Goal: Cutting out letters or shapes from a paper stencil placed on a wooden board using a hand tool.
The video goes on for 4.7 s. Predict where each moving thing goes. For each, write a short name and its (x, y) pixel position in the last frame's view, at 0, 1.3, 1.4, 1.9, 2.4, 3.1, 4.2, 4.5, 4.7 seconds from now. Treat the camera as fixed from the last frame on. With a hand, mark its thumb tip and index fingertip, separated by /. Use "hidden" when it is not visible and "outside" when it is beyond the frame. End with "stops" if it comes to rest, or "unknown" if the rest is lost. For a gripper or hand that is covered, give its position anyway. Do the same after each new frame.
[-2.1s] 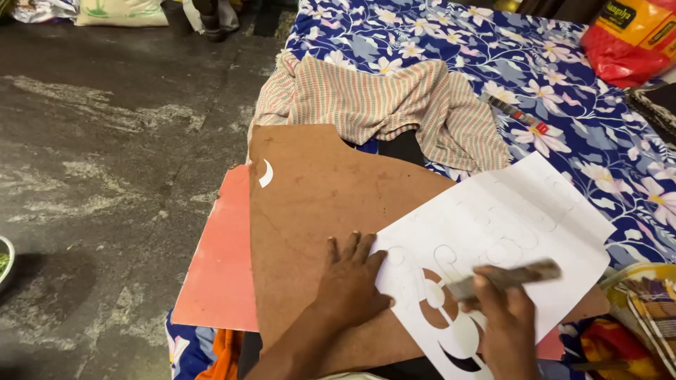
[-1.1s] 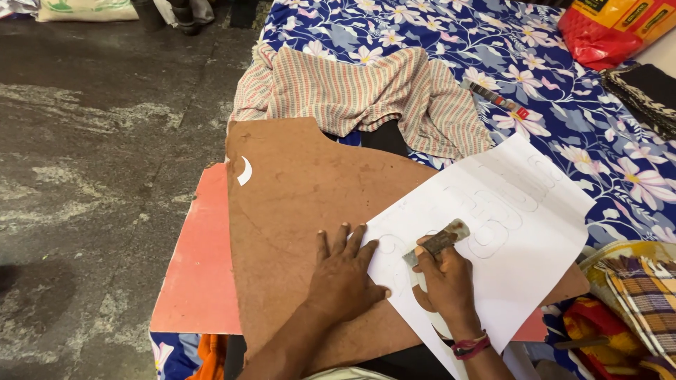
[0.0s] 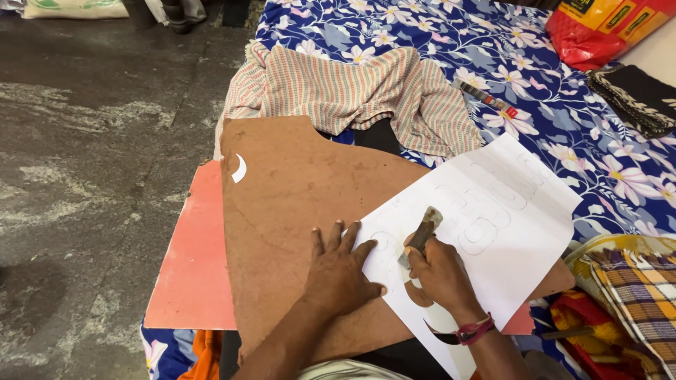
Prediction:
white paper stencil sheet: (473, 234) (474, 234) (473, 235) (475, 236) (474, 234) (475, 234) (500, 218) stops
flat metal cutting blade: (420, 236) (435, 248) (434, 249) (433, 249) (430, 252) (426, 254) (485, 238) (480, 238) (479, 238)
left hand: (384, 295)/(373, 242) (388, 295)/(377, 242) (388, 295)/(377, 242) (389, 296)/(377, 242) (388, 297)/(376, 242) (388, 296)/(377, 243) (429, 284)/(408, 239) (422, 274)/(412, 237) (422, 275)/(412, 238)
right hand: (409, 250)/(407, 251) (415, 258)/(414, 257) (416, 259)/(414, 258) (417, 263)/(414, 261) (419, 266)/(416, 264) (416, 269)/(414, 267) (463, 239)/(460, 236) (458, 241)/(456, 240) (458, 240)/(456, 239)

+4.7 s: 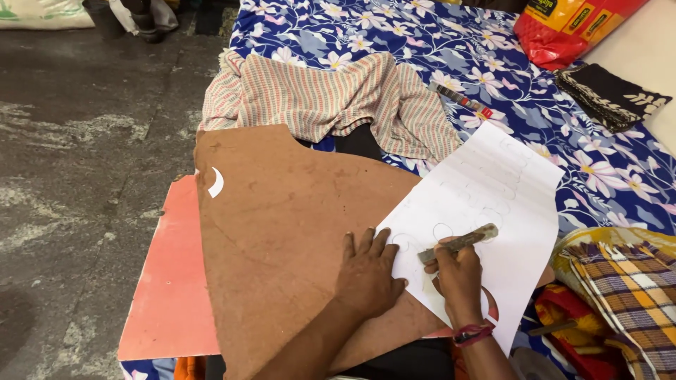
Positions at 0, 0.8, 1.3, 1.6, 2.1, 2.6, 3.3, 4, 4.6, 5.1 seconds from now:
flat metal cutting blade: (458, 243) (452, 244) (449, 245) (448, 246) (443, 248) (441, 253) (440, 262) (443, 266) (474, 275) (473, 274)
left hand: (404, 284)/(393, 246) (404, 285)/(392, 248) (406, 287)/(393, 246) (405, 286)/(392, 245) (405, 287)/(392, 246) (404, 287)/(392, 246) (404, 287)/(391, 247) (404, 285)/(391, 246) (410, 279)/(394, 244) (418, 280)/(398, 240)
right hand: (438, 246)/(437, 245) (431, 250)/(429, 247) (429, 253)/(425, 252) (429, 256)/(425, 252) (425, 260)/(422, 257) (427, 267)/(421, 264) (428, 277)/(420, 275) (429, 282)/(423, 278) (450, 280)/(447, 272) (447, 278)/(448, 269)

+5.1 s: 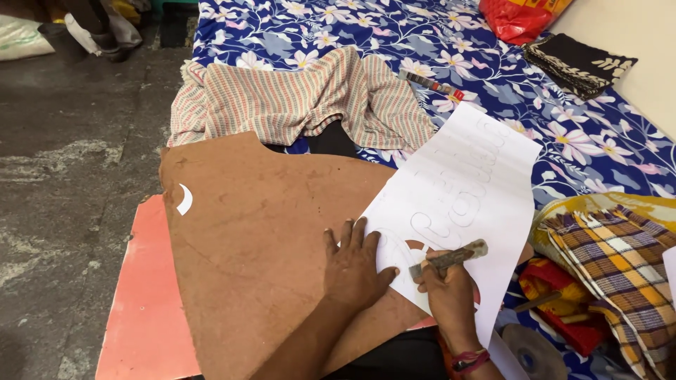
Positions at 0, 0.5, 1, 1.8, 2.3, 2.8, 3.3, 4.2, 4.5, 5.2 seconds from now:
flat metal cutting blade: (450, 259) (452, 258) (449, 256) (442, 252) (441, 254) (439, 260) (434, 263) (445, 263) (448, 266) (482, 267)
right hand: (426, 266)/(426, 257) (428, 261)/(422, 258) (425, 262)/(424, 259) (423, 262)/(421, 257) (418, 264)/(418, 260) (418, 270)/(416, 268) (415, 275)/(413, 278) (425, 273)/(418, 271) (426, 269)/(420, 268) (455, 269)/(448, 264)

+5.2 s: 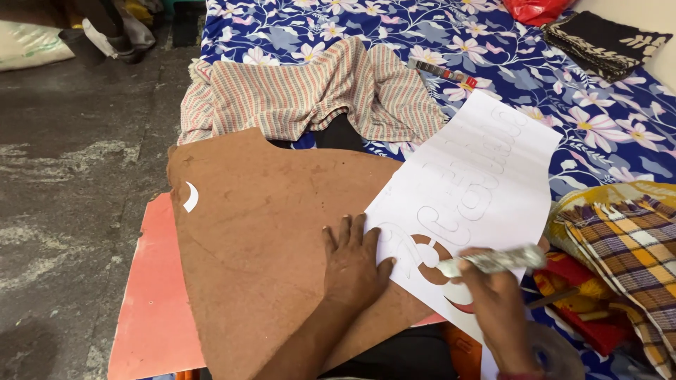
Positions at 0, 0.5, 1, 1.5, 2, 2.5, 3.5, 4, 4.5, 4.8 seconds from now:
flat metal cutting blade: (492, 262) (444, 232) (440, 228) (427, 228) (438, 227) (458, 237) (421, 222) (405, 230) (404, 237) (413, 238)
left hand: (392, 261)/(373, 231) (396, 266)/(371, 231) (396, 265)/(372, 231) (395, 266)/(372, 230) (388, 261)/(371, 231) (389, 266)/(374, 229) (390, 277)/(379, 234) stops
right hand: (463, 264)/(456, 259) (425, 243)/(421, 238) (427, 242)/(418, 240) (418, 244)/(414, 245) (421, 241)/(412, 242) (434, 241)/(429, 240) (407, 235)/(409, 230) (401, 247)/(404, 245) (404, 258)/(406, 254) (407, 257)/(408, 254)

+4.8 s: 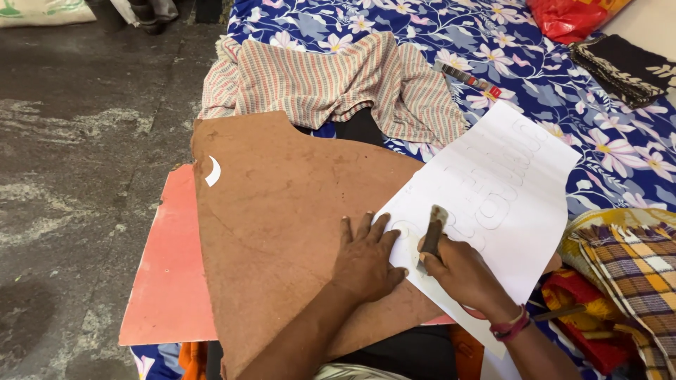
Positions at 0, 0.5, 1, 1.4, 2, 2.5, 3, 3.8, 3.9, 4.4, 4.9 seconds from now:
flat metal cutting blade: (432, 239) (473, 256) (467, 256) (444, 240) (476, 220) (506, 259) (452, 248) (455, 250) (454, 251) (453, 251) (436, 255)
right hand: (424, 256)/(425, 254) (449, 264)/(449, 259) (445, 259)/(443, 254) (433, 246)/(432, 241) (465, 240)/(465, 234) (477, 257)/(471, 248) (436, 256)/(431, 248) (437, 255)/(435, 248) (435, 257)/(435, 249) (435, 257)/(435, 248) (425, 263)/(436, 272)

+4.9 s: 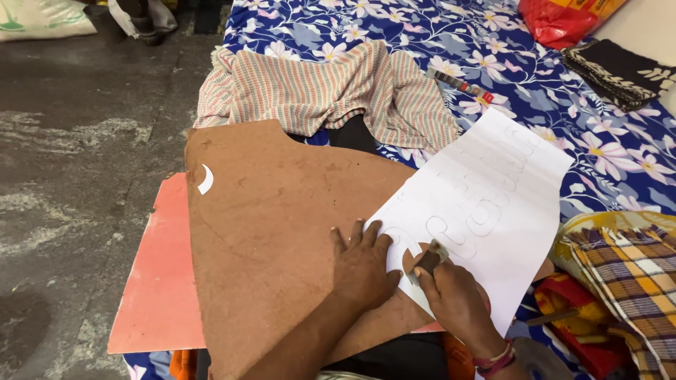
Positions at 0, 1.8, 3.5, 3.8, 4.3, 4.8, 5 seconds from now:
white paper stencil sheet: (473, 217) (481, 212) (390, 235) (404, 231) (417, 221) (431, 209) (434, 210)
flat metal cutting blade: (427, 262) (555, 303) (465, 319) (485, 316) (488, 273) (448, 254) (442, 249)
left hand: (396, 275)/(385, 239) (358, 293)/(358, 265) (269, 304)/(279, 287) (292, 297)/(305, 277) (345, 285)/(343, 257) (377, 289)/(367, 263) (383, 307)/(367, 249)
right hand: (416, 269)/(428, 278) (536, 315)/(529, 305) (448, 341)/(444, 329) (469, 335)/(467, 323) (461, 272)/(462, 261) (427, 260)/(425, 253) (422, 255)/(425, 251)

